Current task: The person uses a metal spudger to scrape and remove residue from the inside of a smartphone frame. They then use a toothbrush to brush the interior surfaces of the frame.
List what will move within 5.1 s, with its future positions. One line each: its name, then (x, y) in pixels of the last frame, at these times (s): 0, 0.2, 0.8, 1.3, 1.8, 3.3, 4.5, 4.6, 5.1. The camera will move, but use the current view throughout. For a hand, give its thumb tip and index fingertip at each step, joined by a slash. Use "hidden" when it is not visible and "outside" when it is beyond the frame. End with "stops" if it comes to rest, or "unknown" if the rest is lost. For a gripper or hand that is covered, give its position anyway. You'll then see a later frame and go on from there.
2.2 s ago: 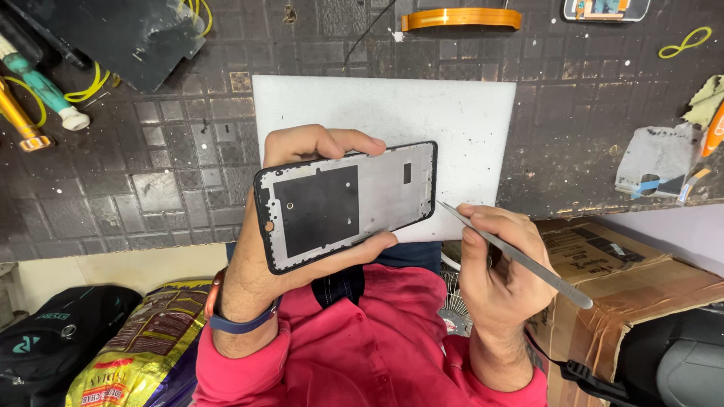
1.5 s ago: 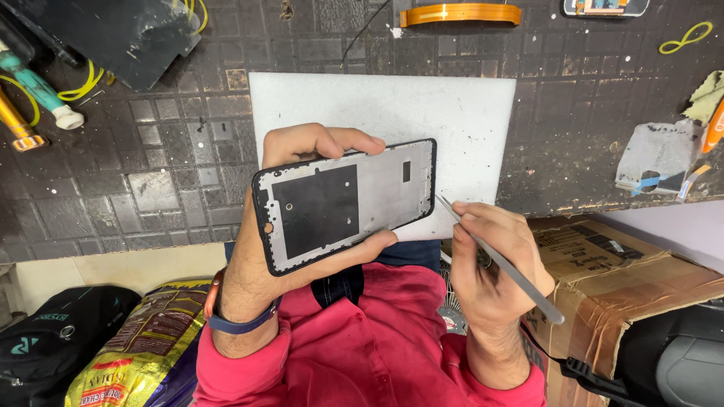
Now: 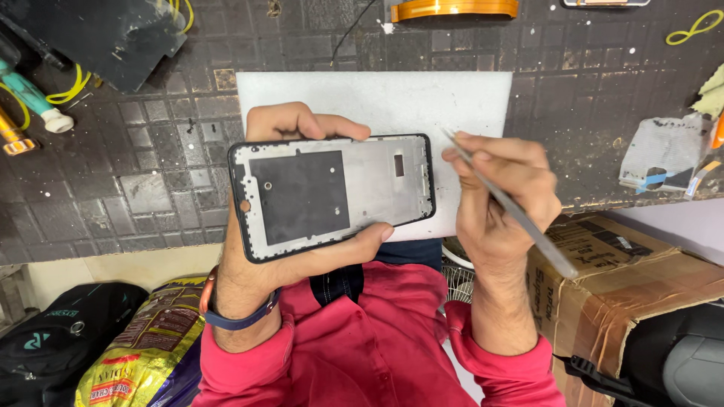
black and silver smartphone frame: (334, 196) (330, 199) (332, 202) (332, 200) (332, 202) (386, 177) (373, 136) (370, 135) (383, 124)
long metal tweezers (spudger): (509, 206) (568, 205) (451, 156) (438, 143) (551, 206) (521, 145) (595, 177) (598, 167) (612, 163)
left hand: (384, 230)/(313, 147) (382, 231)/(316, 153) (379, 236)/(319, 154) (381, 235)/(318, 156) (380, 232)/(317, 155) (353, 296)/(251, 142) (330, 161)/(281, 124) (329, 160)/(280, 121) (348, 146)/(321, 101)
right hand: (457, 151)/(487, 158) (504, 161)/(508, 154) (427, 143)/(435, 137) (429, 149)/(437, 129) (511, 177)/(520, 185) (488, 147)/(485, 156) (576, 184)/(595, 136) (566, 166)/(590, 129) (574, 156)/(579, 145)

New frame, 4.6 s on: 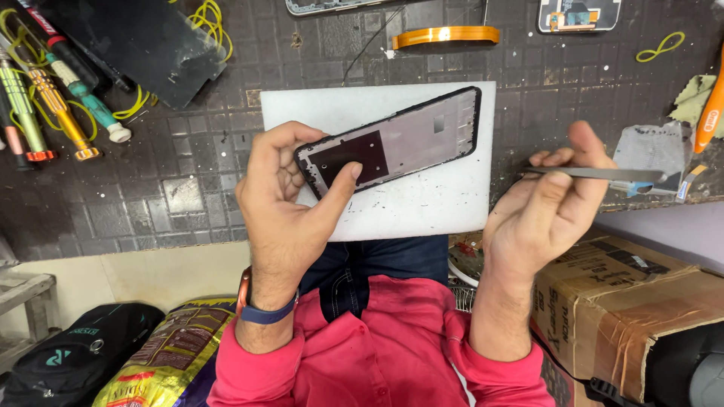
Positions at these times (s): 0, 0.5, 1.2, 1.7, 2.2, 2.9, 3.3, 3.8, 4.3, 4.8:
black and silver smartphone frame: (389, 145) (402, 134) (401, 135) (388, 136) (388, 136) stops
long metal tweezers (spudger): (593, 173) (604, 167) (592, 152) (587, 160) (578, 150) (573, 137) (560, 136) (573, 146) (571, 139) (564, 133)
left hand: (353, 166)/(314, 132) (370, 153)/(350, 114) (407, 135)/(414, 96) (393, 133)/(417, 96) (396, 135)/(418, 94) (398, 138)/(414, 108) (393, 139)/(412, 109) (396, 143)/(414, 108) (395, 145)/(421, 108) (394, 146)/(411, 108)
right hand: (563, 172)/(584, 141) (568, 162)/(574, 154) (565, 145)/(568, 137) (544, 149)/(557, 146) (539, 143)/(545, 145) (533, 133)/(533, 140) (525, 134)/(519, 143) (535, 137)/(530, 150) (534, 135)/(529, 146) (529, 130)/(519, 143)

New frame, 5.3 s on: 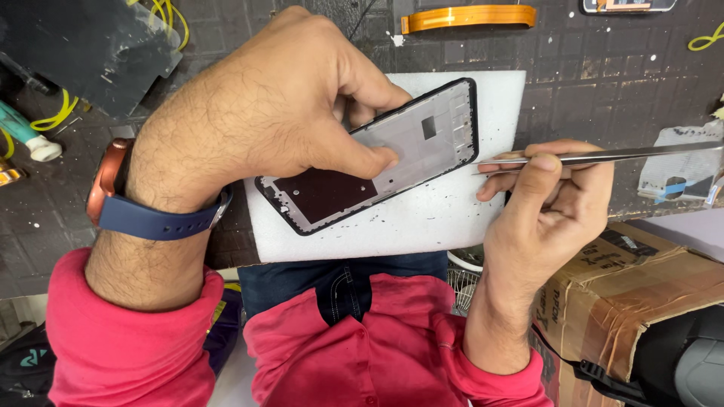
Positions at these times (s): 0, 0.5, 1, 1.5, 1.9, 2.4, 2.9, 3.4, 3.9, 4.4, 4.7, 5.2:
long metal tweezers (spudger): (596, 156) (592, 160) (590, 164) (582, 160) (585, 167) (579, 169) (580, 172) (616, 189) (479, 219) (480, 193) (647, 200) (535, 206)
left hand: (384, 165)/(408, 118) (384, 162)/(385, 128) (380, 165)/(407, 114) (379, 166)/(411, 112) (377, 167)/(404, 122) (376, 167)/(409, 121) (377, 169)/(407, 120) (378, 164)/(411, 118) (375, 160)/(394, 126) (372, 161)/(384, 129) (377, 159)/(377, 130) (373, 165)/(376, 135)
right hand: (551, 146)/(537, 156) (541, 147)/(527, 157) (542, 157)/(525, 164) (530, 150)/(516, 162) (543, 154)/(526, 163) (529, 160)/(511, 168) (537, 159)/(518, 170) (574, 186)/(548, 183) (469, 186)/(457, 159) (494, 188)/(479, 167) (600, 199)/(583, 191) (480, 216)/(485, 188)

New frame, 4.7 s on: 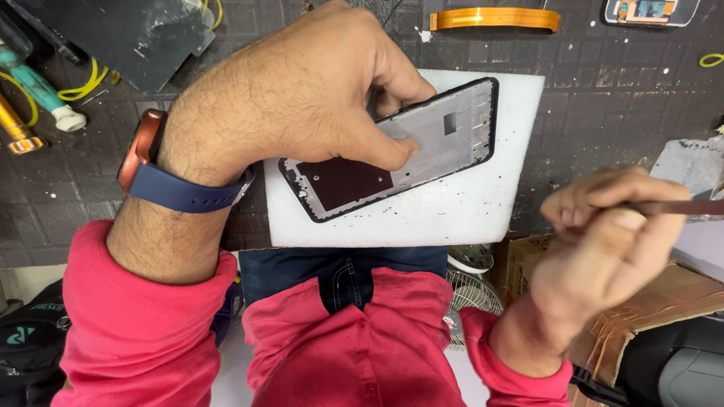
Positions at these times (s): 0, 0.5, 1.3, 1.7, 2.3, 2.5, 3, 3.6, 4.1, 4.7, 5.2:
long metal tweezers (spudger): (659, 208) (551, 208) (583, 198) (588, 188) (584, 187) (584, 185) (578, 175) (577, 182) (576, 180) (572, 173) (566, 173)
left hand: (404, 153)/(406, 125) (401, 158)/(405, 129) (405, 159)/(431, 125) (405, 162)/(423, 127) (408, 159)/(420, 130) (408, 157)/(412, 128) (409, 159)/(426, 122) (407, 161)/(434, 118) (411, 162)/(437, 116) (405, 160)/(431, 116) (400, 158)/(429, 117)
right hand: (614, 204)/(597, 196) (497, 214)/(502, 189) (536, 184)/(548, 188) (543, 167)/(553, 176) (536, 165)/(548, 175) (530, 158)/(542, 172) (529, 158)/(530, 165) (534, 159)/(532, 170) (534, 158)/(529, 174) (525, 154)/(524, 172) (525, 155)/(519, 169)

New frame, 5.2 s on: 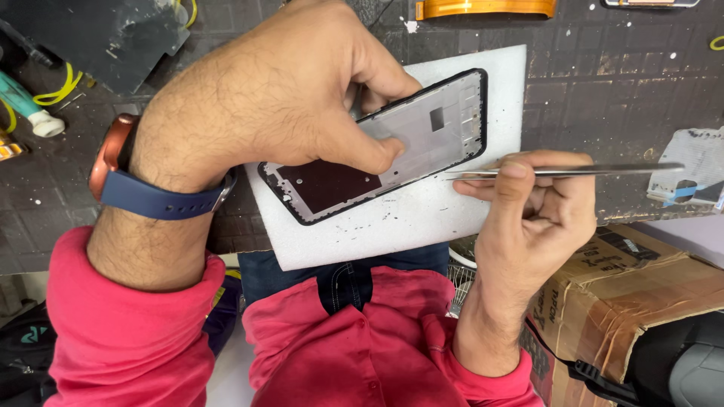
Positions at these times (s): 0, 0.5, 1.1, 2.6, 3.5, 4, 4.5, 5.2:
long metal tweezers (spudger): (562, 171) (562, 172) (471, 201) (493, 195) (429, 191) (402, 295) (582, 200) (573, 194)
left hand: (388, 159)/(417, 116) (391, 161)/(414, 118) (380, 157)/(413, 116) (382, 154)/(366, 125) (382, 157)/(389, 126) (385, 156)/(408, 117) (385, 161)/(415, 116) (386, 159)/(408, 117)
right hand: (519, 153)/(514, 167) (520, 156)/(516, 167) (442, 180)/(449, 157) (462, 170)/(474, 157) (435, 191)/(444, 167) (384, 293)/(390, 278) (534, 195)/(543, 175) (510, 175)/(512, 178)

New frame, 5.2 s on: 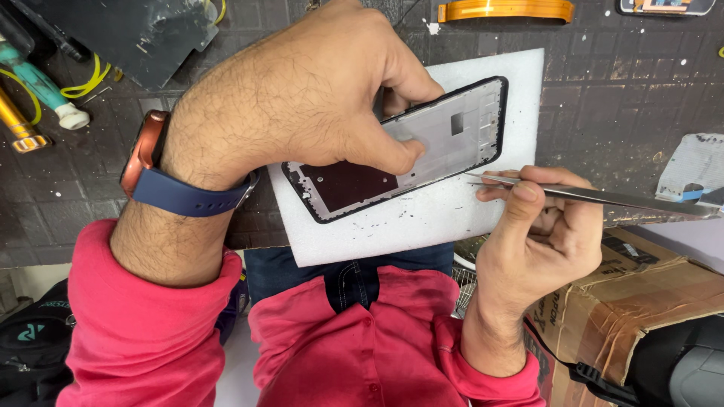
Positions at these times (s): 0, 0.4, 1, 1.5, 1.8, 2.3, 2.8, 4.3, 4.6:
black and silver smartphone frame: (398, 150) (398, 150) (398, 151) (400, 149) (400, 152) (424, 157) (421, 154) (396, 155) (400, 151)
long metal tweezers (spudger): (590, 196) (588, 195) (575, 215) (577, 208) (581, 206) (575, 188) (575, 213) (471, 231) (446, 220)
left hand: (409, 159)/(432, 118) (410, 159)/(437, 117) (411, 162)/(434, 123) (411, 159)/(433, 121) (411, 162)/(445, 125) (423, 164)/(418, 147) (426, 168)/(434, 148) (398, 161)/(407, 124) (395, 157)/(389, 132)
right hand: (529, 176)/(529, 179) (524, 176)/(525, 177) (530, 186)/(527, 190) (532, 181)/(531, 184) (538, 179)/(534, 182) (520, 170)/(515, 178) (533, 186)/(528, 191) (465, 191)/(465, 180) (470, 204)/(469, 184)

